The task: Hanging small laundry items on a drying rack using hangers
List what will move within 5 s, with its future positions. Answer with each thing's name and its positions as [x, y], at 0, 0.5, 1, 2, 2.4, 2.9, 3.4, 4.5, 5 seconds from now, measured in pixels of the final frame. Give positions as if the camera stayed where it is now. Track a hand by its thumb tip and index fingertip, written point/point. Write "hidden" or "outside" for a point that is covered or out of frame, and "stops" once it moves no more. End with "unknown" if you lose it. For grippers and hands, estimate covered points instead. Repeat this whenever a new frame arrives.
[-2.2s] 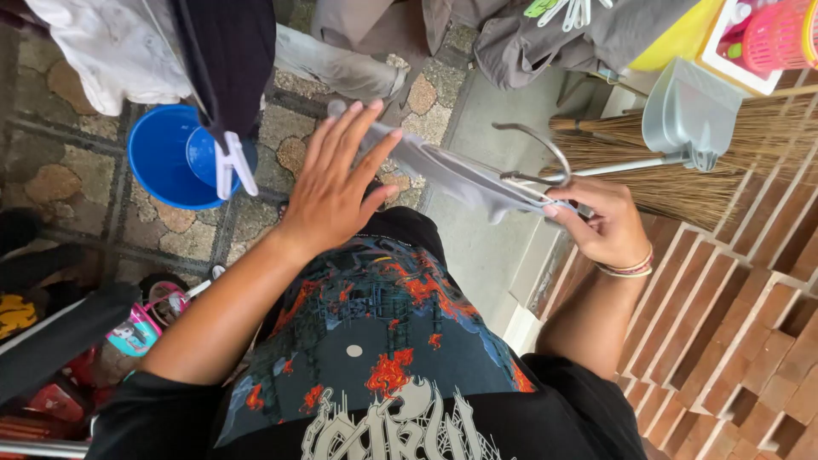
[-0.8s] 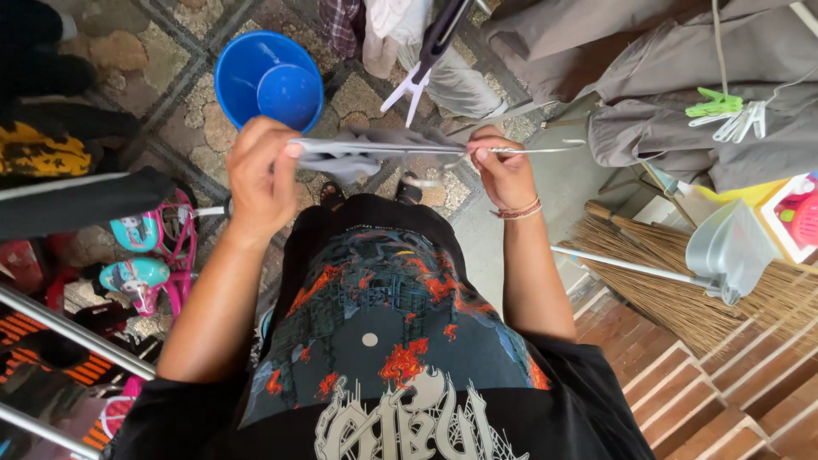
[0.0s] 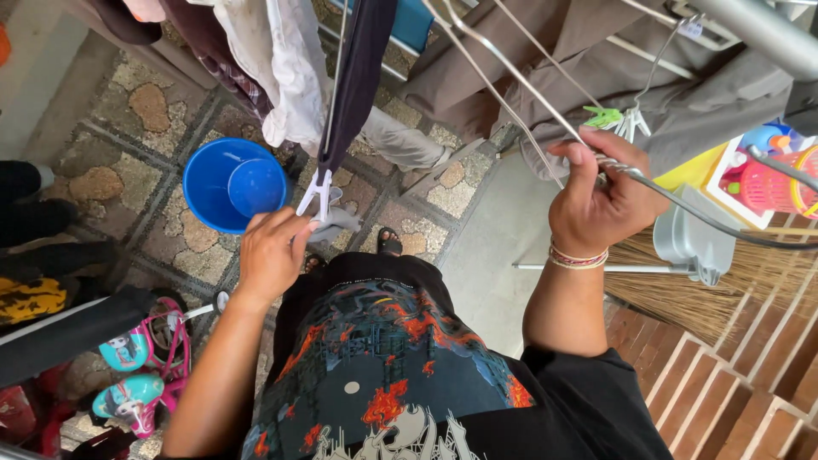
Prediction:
small light grey shirt: [332, 224] [344, 208] [340, 220] [280, 241] [255, 260] [268, 253] [276, 225] [191, 256] [97, 286]
metal wire hanger: [530, 102] [477, 77] [440, 118] [343, 189] stops
left hand: [313, 225]/[311, 230] [319, 223]/[320, 221] [315, 230]/[310, 238] [261, 260]/[228, 262] [217, 263]/[193, 240] [256, 243]/[262, 260] [253, 250]/[265, 226] [273, 287]/[242, 278] [276, 233]/[217, 241]
right hand: [581, 137]/[590, 132] [483, 47]/[484, 62] [427, 13]/[435, 71] [317, 224]/[315, 225] [272, 247]/[280, 255] [279, 227]/[285, 220] [284, 244]/[283, 235] [171, 199]/[178, 198] [124, 253]/[119, 242]

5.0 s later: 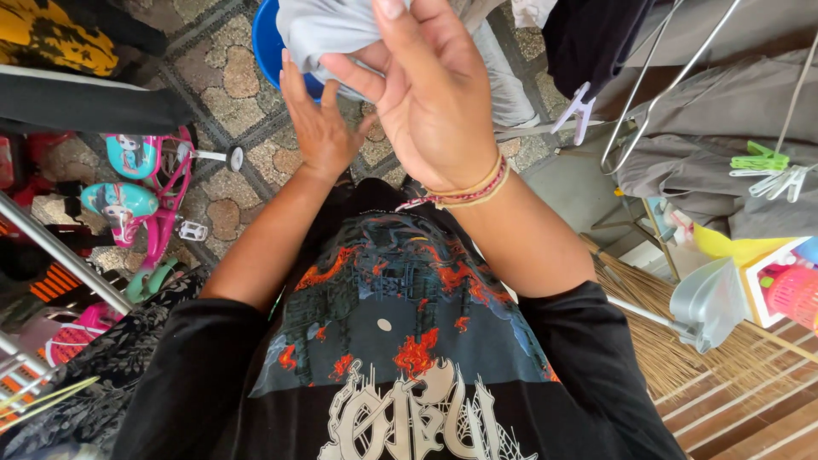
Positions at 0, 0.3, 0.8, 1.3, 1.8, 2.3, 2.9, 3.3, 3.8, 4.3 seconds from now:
small light grey shirt: [330, 36] [339, 67] [332, 83] [341, 89] [329, 99] [332, 88] [359, 99] [369, 115] [367, 102] [403, 86]
left hand: [381, 107]/[334, 80] [318, 70]/[315, 81] [320, 66]/[320, 56] [320, 107]/[298, 76] [250, 73]/[256, 64] [295, 76]/[295, 72] [322, 92]/[311, 94] [312, 92]/[318, 93] [361, 113]/[351, 90] [400, 120]/[397, 114]
right hand: [387, 11]/outside outside [360, 96]/[386, 44] [390, 98]/[397, 102] [406, 98]/[400, 106] [368, 131]/[379, 120] [384, 101]/[388, 121] [434, 94]/[434, 84] [405, 114]/[387, 102] [420, 65]/[427, 63]

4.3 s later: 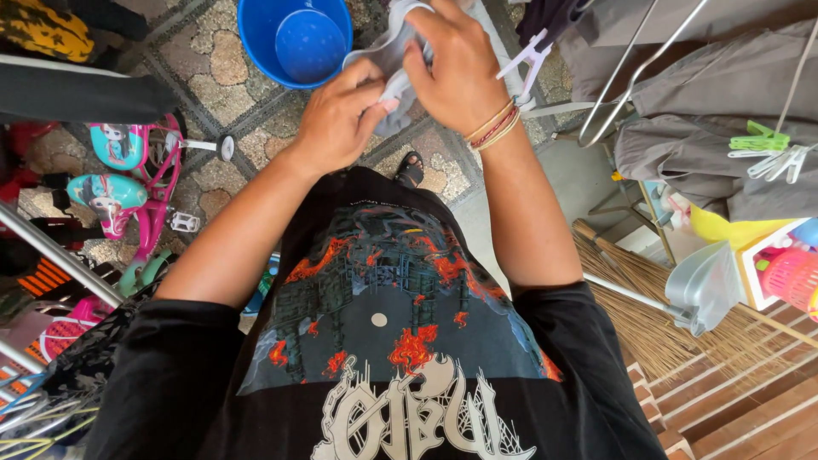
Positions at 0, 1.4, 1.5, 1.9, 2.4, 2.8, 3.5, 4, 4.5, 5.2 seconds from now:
small light grey shirt: [396, 66] [357, 64] [347, 57] [322, 83] [350, 67] [338, 38] [331, 55] [352, 78] [350, 88] [379, 96]
left hand: [394, 103]/[391, 97] [359, 107]/[365, 85] [346, 96]/[350, 73] [289, 54]/[283, 27] [271, 36]/[277, 22] [353, 55]/[343, 9] [334, 61]/[318, 35] [356, 80]/[353, 67] [337, 63]/[349, 80] [373, 87]/[368, 119]
right hand: [414, 43]/[421, 41] [342, 99]/[341, 90] [338, 101]/[335, 89] [408, 128]/[378, 91] [482, 102]/[505, 72] [347, 157]/[341, 131] [384, 92]/[383, 88] [366, 59]/[378, 61] [380, 105]/[392, 98] [388, 79]/[397, 75]

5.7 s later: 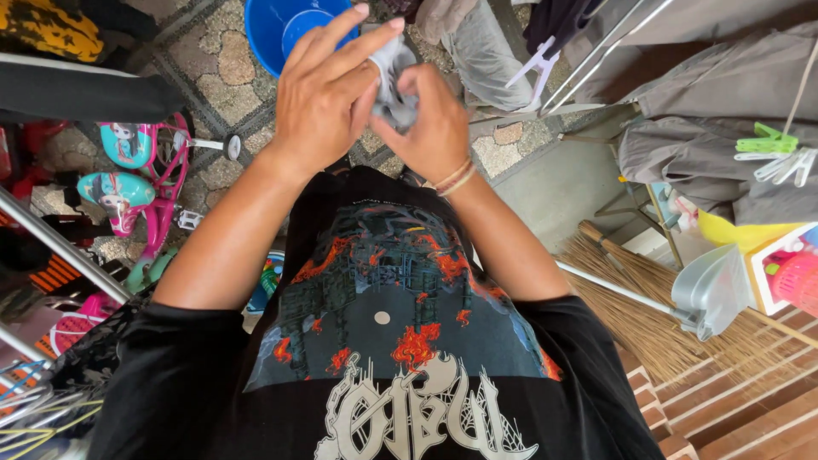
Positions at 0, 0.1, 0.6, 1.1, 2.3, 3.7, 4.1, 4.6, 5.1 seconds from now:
small light grey shirt: [394, 79] [390, 85] [402, 97] [383, 94] [472, 115] [510, 117] [484, 108] [445, 89] [417, 103]
metal wire hanger: [601, 57] [601, 57] [601, 57] [601, 57] [601, 57] [616, 130] [556, 201] [495, 171] [480, 167]
left hand: [374, 68]/[363, 92] [384, 65]/[388, 63] [376, 53]/[369, 58] [311, 28]/[299, 42] [445, 110]/[453, 108] [506, 107]/[509, 104] [487, 94]/[480, 90] [441, 80]/[435, 73] [416, 97]/[411, 87]
right hand: [377, 111]/[403, 92] [394, 96]/[405, 93] [447, 97]/[442, 68] [477, 108]/[490, 120] [646, 103]/[639, 101] [631, 219]/[626, 200] [596, 281]/[589, 261] [568, 234]/[549, 233] [556, 224]/[538, 221]

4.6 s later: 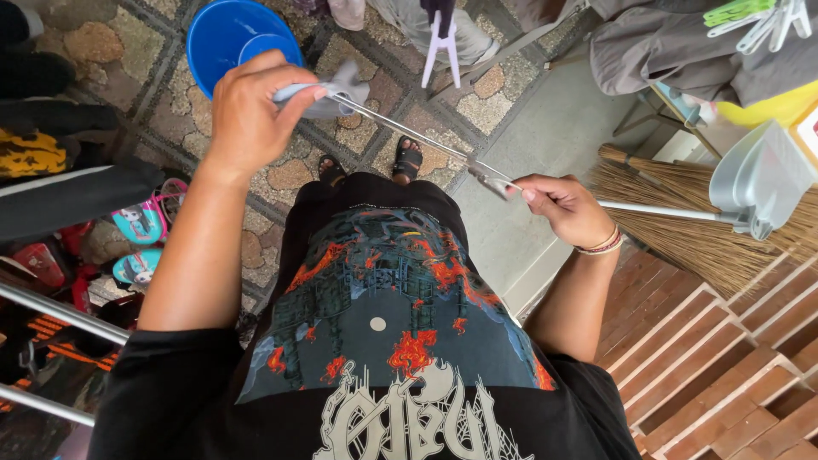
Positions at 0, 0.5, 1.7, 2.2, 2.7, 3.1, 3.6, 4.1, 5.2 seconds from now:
small light grey shirt: [332, 95] [309, 119] [248, 81] [284, 107] [276, 122] [273, 109] [294, 87] [293, 112] [282, 95]
metal wire hanger: [441, 147] [425, 148] [361, 143] [323, 109] [250, 107] [251, 108] [261, 85] [273, 102] [241, 85]
left hand: [323, 87]/[316, 83] [305, 114]/[297, 106] [389, 159]/[376, 132] [328, 103]/[319, 97] [237, 96]/[238, 98] [249, 100]/[251, 102] [257, 78]/[259, 82] [274, 97]/[277, 103] [231, 76]/[237, 85]
right hand: [525, 192]/[508, 196] [510, 186]/[493, 187] [431, 147]/[421, 158] [371, 134]/[392, 118] [419, 96]/[418, 84] [443, 90]/[436, 82] [388, 107]/[401, 78] [415, 95]/[406, 76] [379, 150]/[368, 136]

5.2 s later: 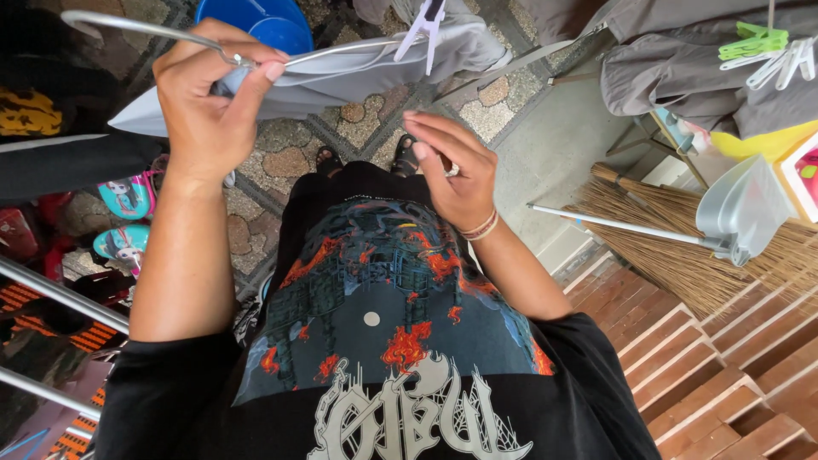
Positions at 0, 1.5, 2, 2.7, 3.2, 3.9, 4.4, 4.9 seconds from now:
small light grey shirt: [326, 77] [348, 109] [348, 109] [329, 93] [380, 105] [427, 122] [570, 162] [629, 170]
metal wire hanger: [275, 63] [329, 106] [373, 86] [433, 80] [412, 74] [482, 116] [614, 169] [694, 148]
left hand: [278, 52]/[283, 61] [337, 111]/[339, 105] [261, 98]/[261, 74] [167, 67]/[170, 60] [266, 69]/[265, 72] [345, 66]/[329, 68] [508, 128]/[517, 50] [605, 220]/[602, 203]
right hand: [415, 143]/[406, 127] [420, 111]/[420, 106] [459, 107]/[470, 107] [514, 105]/[527, 109] [502, 100]/[516, 102] [549, 156]/[546, 158] [665, 226]/[663, 222] [697, 225]/[691, 219]

